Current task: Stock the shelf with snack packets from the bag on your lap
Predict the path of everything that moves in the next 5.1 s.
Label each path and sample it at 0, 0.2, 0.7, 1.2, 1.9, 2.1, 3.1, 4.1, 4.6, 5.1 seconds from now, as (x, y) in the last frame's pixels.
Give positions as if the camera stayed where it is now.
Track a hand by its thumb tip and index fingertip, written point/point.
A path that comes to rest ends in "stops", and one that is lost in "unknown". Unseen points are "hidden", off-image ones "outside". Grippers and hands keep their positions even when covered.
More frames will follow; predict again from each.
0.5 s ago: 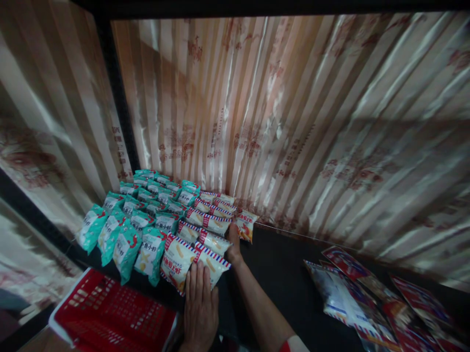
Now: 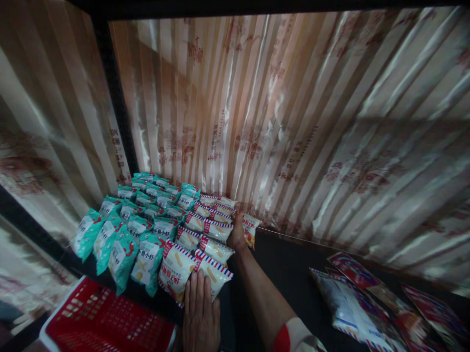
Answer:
cream snack packet with striped edges: (213, 275) (212, 275) (208, 273) (205, 289) stops
left hand: (210, 297)/(209, 279) (211, 297)/(208, 279) (214, 303)/(210, 286) outside outside outside outside outside outside outside
right hand: (241, 208)/(225, 205) (239, 210)/(223, 206) (278, 281)/(264, 267) outside outside outside outside outside outside outside

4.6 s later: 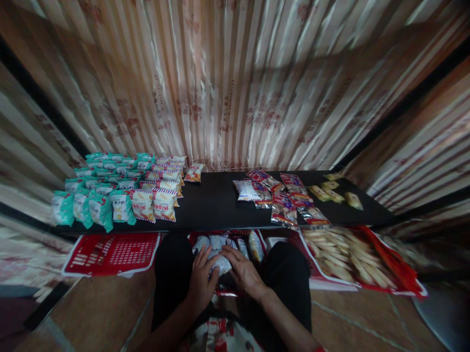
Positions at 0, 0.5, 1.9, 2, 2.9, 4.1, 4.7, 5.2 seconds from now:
cream snack packet with striped edges: (220, 264) (220, 262) (217, 236) (219, 231) (209, 207) (195, 174) (197, 179) (196, 179)
left hand: (216, 267)/(221, 258) (215, 273)/(219, 255) (213, 231)/(212, 227) (214, 231)/(213, 226) (204, 216)/(204, 210) (196, 201)/(194, 187) stops
right hand: (235, 270)/(219, 254) (226, 268)/(218, 253) (225, 239)/(221, 234) (226, 235)/(221, 232) (210, 213)/(210, 211) (197, 183)/(198, 183) (205, 176)/(204, 177) (203, 177)/(200, 173)

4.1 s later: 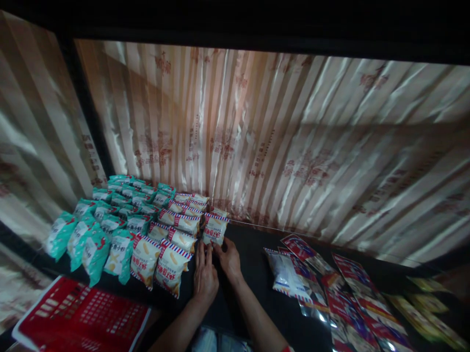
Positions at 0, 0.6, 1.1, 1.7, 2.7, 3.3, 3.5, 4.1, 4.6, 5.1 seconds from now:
left hand: (209, 267)/(210, 245) (208, 264)/(208, 243) (207, 264)/(207, 243) (207, 263)/(206, 241) (208, 264)/(210, 241) (208, 264)/(211, 241) (209, 262)/(211, 241) (210, 267)/(212, 253) (221, 339)/(229, 320) outside
right hand: (215, 243)/(216, 239) (226, 231)/(223, 231) (222, 229)/(219, 223) (220, 223)/(218, 219) (219, 227)/(222, 227) (215, 228)/(218, 229) (215, 229)/(218, 227) (227, 264)/(225, 256) (234, 351)/(226, 336) outside

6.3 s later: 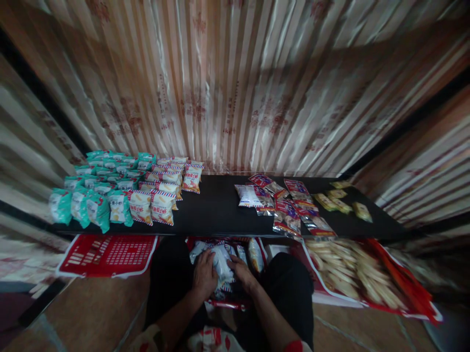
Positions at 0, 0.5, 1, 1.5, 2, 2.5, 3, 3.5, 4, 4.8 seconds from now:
cream snack packet with striped edges: (222, 265) (223, 274) (222, 277) (218, 275) (217, 274) (220, 261) (217, 248) (216, 236) (207, 228) (205, 212)
left hand: (210, 271)/(215, 254) (207, 274)/(217, 256) (210, 271)/(215, 258) (216, 259)/(211, 257) (218, 248)/(213, 251) (212, 242)/(212, 243) (211, 240)/(211, 240) (212, 240)/(211, 236) (202, 231)/(200, 227) (197, 218)/(197, 214)

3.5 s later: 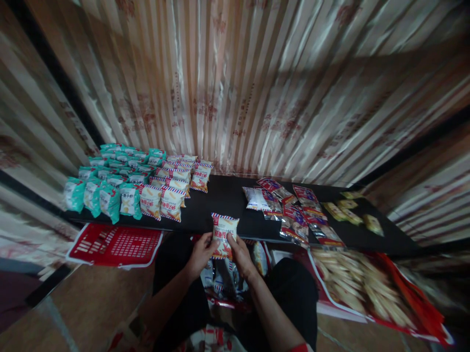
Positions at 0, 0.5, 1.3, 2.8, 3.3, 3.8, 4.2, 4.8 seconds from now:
cream snack packet with striped edges: (223, 237) (214, 228) (211, 211) (207, 191) (206, 185) (203, 181) (200, 179) (199, 179)
left hand: (220, 240)/(218, 236) (210, 231)/(207, 227) (205, 217)/(204, 213) (201, 207)/(199, 198) (202, 205)/(200, 195) stops
right hand: (229, 234)/(222, 232) (219, 230)/(214, 227) (210, 220)/(211, 218) (207, 198)/(208, 196) (205, 193)/(207, 189) (203, 189)/(206, 185) stops

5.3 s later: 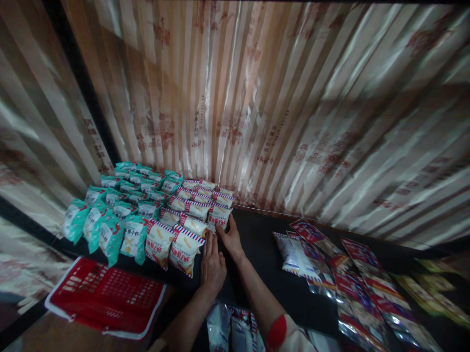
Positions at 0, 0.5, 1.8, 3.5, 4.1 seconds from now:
cream snack packet with striped edges: hidden hidden outside (230, 329) (243, 346)
left hand: (217, 254)/(216, 235) (217, 254)/(216, 235) (229, 294)/(232, 288) (220, 342)/(226, 318) outside/(234, 330)
right hand: (218, 224)/(226, 211) (219, 223)/(225, 212) (232, 283)/(224, 275) (237, 338)/(232, 331) unknown

